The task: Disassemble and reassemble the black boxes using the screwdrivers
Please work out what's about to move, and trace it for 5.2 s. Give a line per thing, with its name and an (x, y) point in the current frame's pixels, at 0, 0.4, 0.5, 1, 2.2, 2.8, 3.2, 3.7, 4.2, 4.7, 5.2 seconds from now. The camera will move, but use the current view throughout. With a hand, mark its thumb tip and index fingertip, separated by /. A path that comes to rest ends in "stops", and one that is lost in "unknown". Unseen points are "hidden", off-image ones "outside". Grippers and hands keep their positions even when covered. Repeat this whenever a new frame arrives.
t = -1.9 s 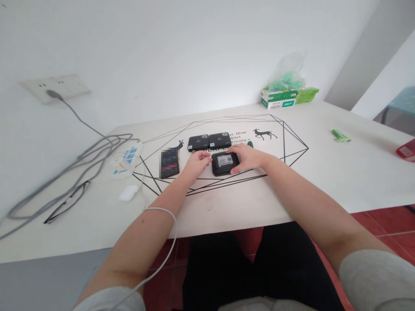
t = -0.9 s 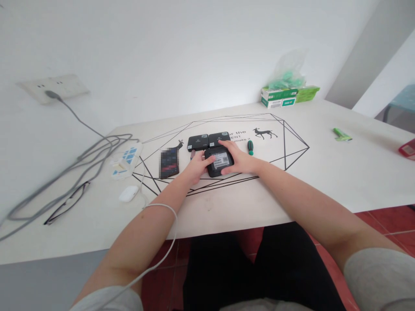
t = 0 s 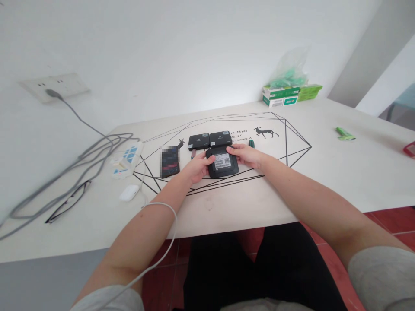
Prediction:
left hand: (219, 156)/(216, 154) (219, 156)/(214, 154) (219, 156)/(214, 154) (219, 156)/(217, 154) (217, 156)/(222, 163) (217, 157)/(222, 161) (215, 152)/(222, 156) (216, 153)/(223, 156) (220, 158)/(222, 159) (204, 158)/(207, 159) (206, 158)/(208, 161)

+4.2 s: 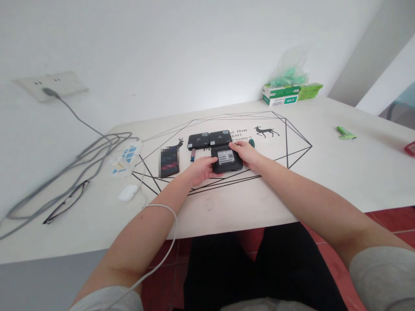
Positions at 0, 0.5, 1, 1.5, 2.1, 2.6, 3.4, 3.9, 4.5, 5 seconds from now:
left hand: (220, 157)/(221, 159) (204, 158)/(207, 159) (206, 158)/(208, 161) (213, 156)/(215, 157) (207, 155)/(211, 155) (207, 158)/(208, 160) (211, 155)/(215, 157) (203, 159)/(203, 164) (211, 157)/(213, 160) (213, 158)/(216, 161)
right hand: (229, 144)/(229, 148) (228, 150)/(230, 147) (227, 153)/(229, 149) (227, 154)/(227, 151) (227, 154)/(227, 151) (220, 162)/(216, 159) (227, 155)/(225, 158) (228, 155)/(227, 158) (228, 155)/(223, 155) (226, 156)/(223, 156)

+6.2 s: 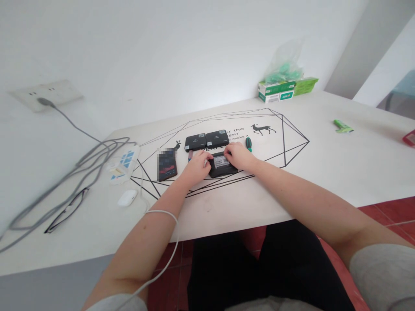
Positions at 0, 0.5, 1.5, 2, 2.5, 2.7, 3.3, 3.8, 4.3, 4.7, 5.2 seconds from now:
green and black screwdriver: (248, 144) (248, 144) (248, 144) (248, 144) (248, 144) (248, 144) (248, 144) (246, 143) (245, 142) (244, 141) (240, 141)
left hand: (207, 164)/(213, 161) (212, 159)/(215, 159) (211, 158)/(213, 158) (210, 157)/(212, 157) (210, 156)/(211, 156) (211, 156)/(212, 156) (207, 160)/(211, 154) (221, 168)/(219, 152) (228, 176)/(226, 157) (231, 173)/(227, 154) (219, 152)/(220, 148)
right hand: (227, 154)/(225, 157) (230, 151)/(226, 154) (231, 150)/(228, 154) (231, 153)/(229, 158) (232, 155)/(228, 159) (231, 155)/(226, 158) (228, 155)/(226, 158) (236, 146)/(229, 146) (239, 144)/(236, 143) (243, 146)/(247, 139) (240, 136)/(242, 138)

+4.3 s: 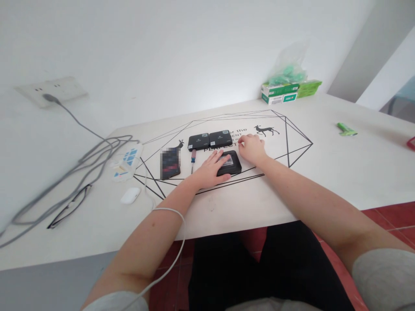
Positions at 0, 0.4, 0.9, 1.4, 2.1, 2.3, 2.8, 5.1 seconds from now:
green and black screwdriver: (249, 142) (248, 141) (245, 141) (246, 137) (242, 139) (242, 139) (242, 134) (220, 138)
left hand: (230, 176)/(229, 157) (234, 173)/(230, 154) (222, 151)/(223, 148) (224, 155)/(223, 150) (228, 163)/(222, 154) (232, 168)/(222, 152) (231, 174)/(221, 151) (231, 173)/(223, 149)
right hand: (242, 144)/(239, 144) (245, 146)/(249, 140) (242, 137)/(245, 138) (248, 132)/(247, 134) (242, 133)/(244, 132) (242, 132)/(245, 130) (243, 127)/(247, 123) (209, 145)/(220, 133)

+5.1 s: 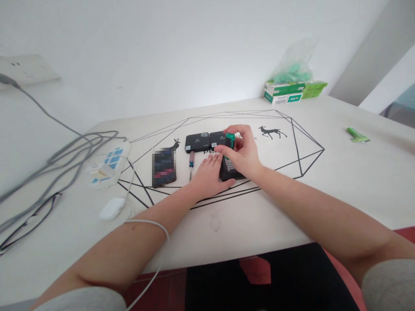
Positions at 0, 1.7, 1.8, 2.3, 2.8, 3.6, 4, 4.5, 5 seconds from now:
green and black screwdriver: (230, 142) (222, 146) stops
left hand: (235, 180)/(226, 152) (235, 180)/(220, 155) stops
right hand: (215, 149)/(227, 135) (223, 145)/(215, 134) (227, 142)/(214, 133) (231, 141)/(218, 135) (221, 147)/(225, 137) (221, 145)/(218, 136) (220, 146)/(219, 136) (226, 141)/(217, 135) (223, 144)/(218, 135)

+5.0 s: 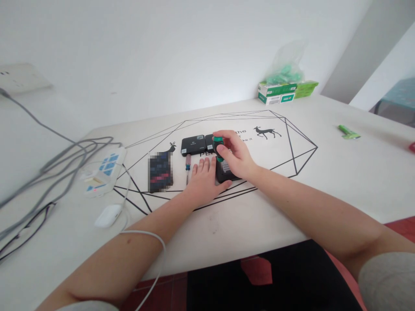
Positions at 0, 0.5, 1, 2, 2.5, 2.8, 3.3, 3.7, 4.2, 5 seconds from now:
green and black screwdriver: (219, 147) (240, 128) (242, 127) (241, 131) (241, 131) (240, 130) (242, 131) (238, 134) (240, 132) (241, 130)
right hand: (218, 147)/(212, 137) (236, 127)/(236, 116) (238, 128)/(238, 117) (230, 131)/(236, 121) (233, 129)/(237, 122) (235, 128)/(237, 122) (232, 130)/(240, 122) (242, 125)/(238, 122) (226, 133)/(237, 125) (233, 128)/(239, 123)

